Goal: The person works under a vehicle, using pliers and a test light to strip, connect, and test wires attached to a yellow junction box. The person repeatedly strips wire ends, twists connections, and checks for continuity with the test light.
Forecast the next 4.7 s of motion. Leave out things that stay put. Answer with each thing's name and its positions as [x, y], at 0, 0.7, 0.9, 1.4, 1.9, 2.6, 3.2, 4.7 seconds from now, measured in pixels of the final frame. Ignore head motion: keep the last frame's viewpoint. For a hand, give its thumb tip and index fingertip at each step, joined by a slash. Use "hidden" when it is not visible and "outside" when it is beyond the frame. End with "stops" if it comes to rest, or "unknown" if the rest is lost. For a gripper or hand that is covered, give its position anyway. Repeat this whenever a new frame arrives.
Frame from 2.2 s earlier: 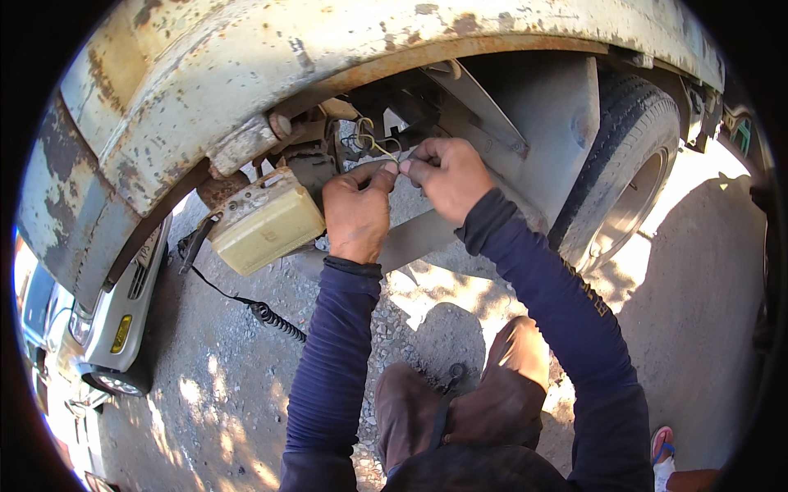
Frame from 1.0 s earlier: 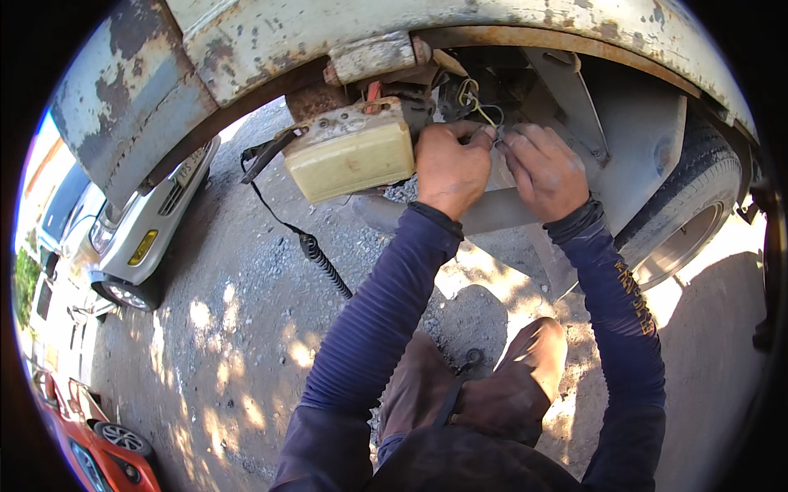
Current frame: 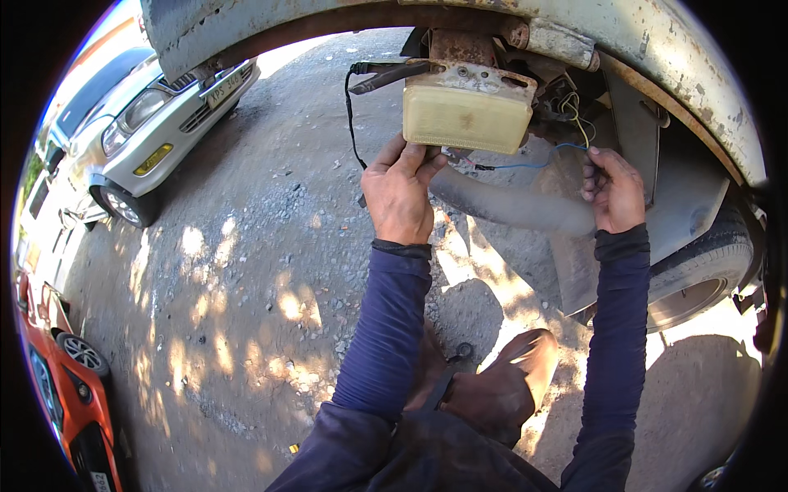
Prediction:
thin yellow wire: [580, 124] [583, 125] [585, 125] [584, 122] [585, 123] [579, 121] [575, 123] [564, 129]
left hand: [414, 140]/[419, 129] [415, 146]/[423, 133] [416, 145]/[422, 135] [423, 149]/[433, 136] [423, 134]/[434, 121] [429, 111]/[440, 99] [432, 99]/[443, 81] [421, 110]/[433, 97]
right hand: [594, 149]/[591, 155] [600, 152]/[595, 157] [601, 151]/[595, 158] [603, 148]/[598, 152] [604, 146]/[600, 151] [601, 150]/[599, 156] [594, 151]/[592, 158] [612, 183]/[603, 186]

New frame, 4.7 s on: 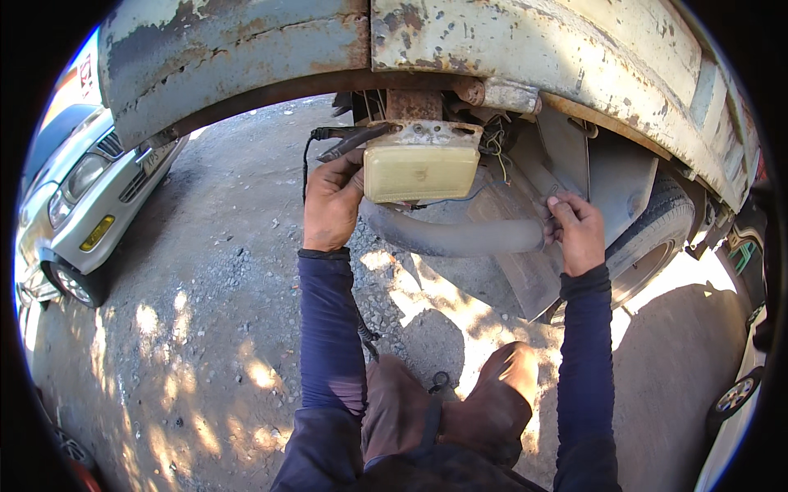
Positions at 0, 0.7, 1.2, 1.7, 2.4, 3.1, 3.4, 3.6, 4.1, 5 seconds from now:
test light with black coiled cord and clamp: [367, 338] [367, 338] [378, 356] [528, 263] [517, 250] [487, 325] [474, 319] [465, 315] [469, 310] [486, 310]
left hand: [370, 165]/[380, 150] [364, 159]/[375, 134] [352, 172]/[357, 145] [349, 170]/[352, 141] [349, 173]/[355, 144] [370, 200]/[376, 185] [383, 222]/[390, 215] [387, 224]/[394, 217] stops
right hand: [551, 198]/[543, 201] [353, 354]/[364, 321] [343, 367]/[349, 357] [489, 243]/[499, 227] [485, 238]/[491, 216] [425, 311]/[441, 281] [409, 307]/[422, 272] [407, 299]/[417, 268] [408, 302]/[417, 270] [414, 309]/[426, 278]

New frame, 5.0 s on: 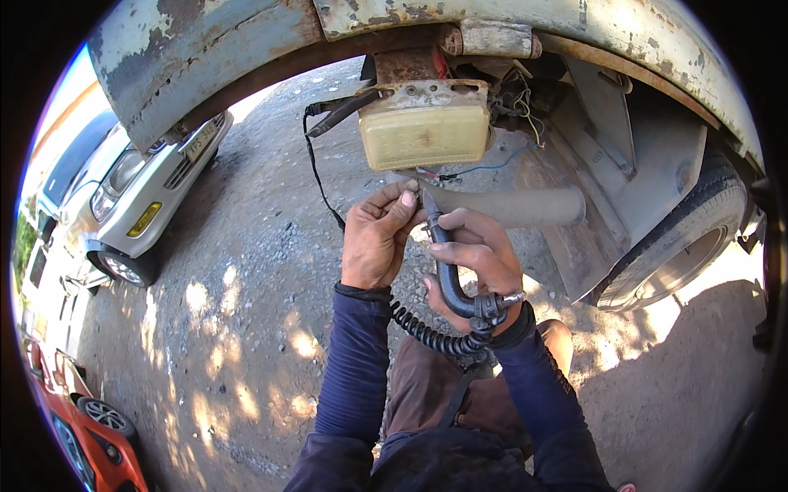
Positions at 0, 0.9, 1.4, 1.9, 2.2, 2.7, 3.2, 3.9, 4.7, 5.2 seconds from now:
test light with black coiled cord and clamp: [454, 293] [457, 305] [449, 329] [439, 339] [439, 344] [436, 347] [434, 346] [496, 329] [543, 347] [588, 410]
left hand: [407, 196]/[417, 185] [385, 157]/[398, 146] [387, 109]/[398, 98] [383, 129]/[387, 99] [370, 118]/[378, 99] [372, 118]/[377, 97] [365, 123]/[384, 103] [310, 199]/[312, 174] [414, 118]/[423, 98] [423, 110]/[426, 89]
right hand: [429, 283]/[436, 251] [434, 289]/[437, 261] [427, 318]/[431, 290] [421, 333]/[422, 304] [422, 337]/[423, 310] [419, 341]/[419, 314] [418, 340]/[415, 313] [477, 336]/[487, 310] [531, 348]/[554, 316] [506, 344]/[526, 314]

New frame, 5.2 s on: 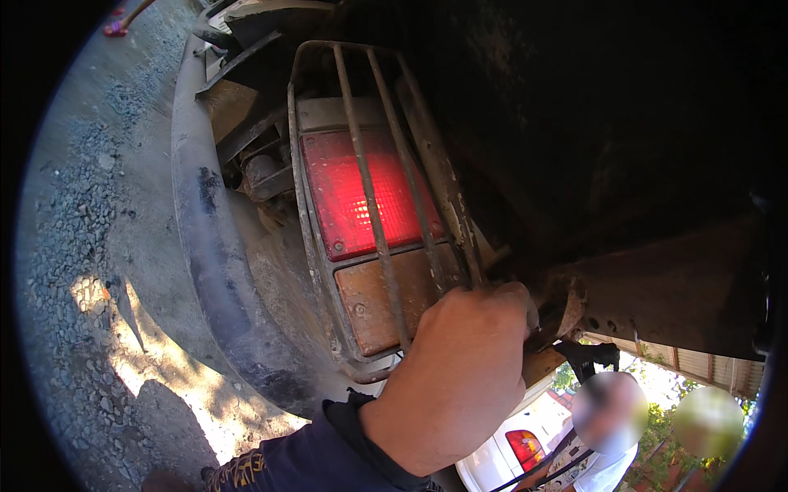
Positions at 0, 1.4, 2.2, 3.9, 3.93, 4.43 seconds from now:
test light with black coiled cord and clamp: [542, 467] outside outside outside outside hidden
left hand: [507, 335]/[521, 317] [474, 306]/[479, 281] [463, 243]/[417, 214] outside/[756, 234] unknown
right hand: [381, 489]/[376, 460] outside outside outside outside [382, 408]/[369, 398]

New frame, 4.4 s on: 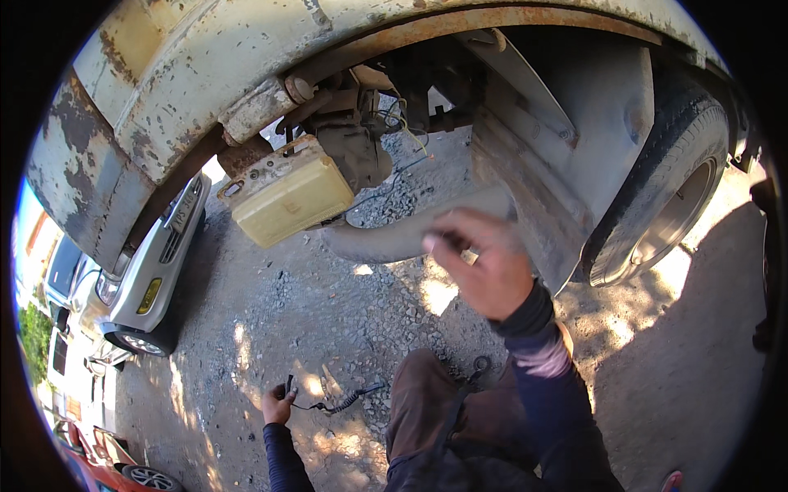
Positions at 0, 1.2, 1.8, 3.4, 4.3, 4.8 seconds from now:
test light with black coiled cord and clamp: [347, 399] hidden hidden [372, 388] stops
thin yellow wire: [410, 132] hidden [448, 116] hidden [433, 103] [423, 105]
left hand: [292, 393]/[285, 386] [442, 131]/[448, 99] [439, 116]/[439, 110] unknown
right hand: [430, 261]/[431, 252] [472, 116]/[467, 105] [467, 128]/[467, 119] [434, 404]/[444, 389] [484, 158]/[502, 151] [464, 144]/[490, 154]

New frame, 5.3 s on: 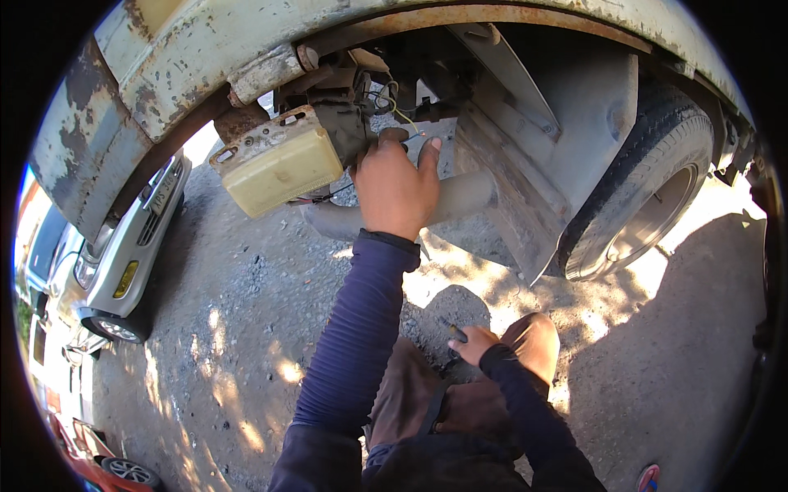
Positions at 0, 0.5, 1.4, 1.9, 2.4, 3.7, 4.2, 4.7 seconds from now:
pliers with yellow and black handles: [454, 331] hidden hidden hidden hidden [440, 368] [440, 368] hidden
roll of black electrical tape: [456, 352] [456, 352] [456, 352] [456, 352] [456, 352] [456, 352] [462, 321] [458, 296]
thin blue wire: [341, 188] hidden hidden hidden [338, 199] hidden [385, 170] [385, 170]
left hand: [428, 144]/[401, 138] [414, 144]/[403, 143] [412, 135]/[411, 136] [410, 138]/[409, 139] [407, 140]/[411, 137] [419, 120]/[415, 143] [426, 245]/[409, 220] [455, 328]/[437, 314]
right hand: [449, 344]/[463, 342] [426, 353]/[433, 347] [435, 142]/[438, 130] [444, 141]/[436, 124] [424, 139]/[424, 144] [461, 357]/[459, 354] [455, 332]/[460, 326] [472, 307]/[472, 275]

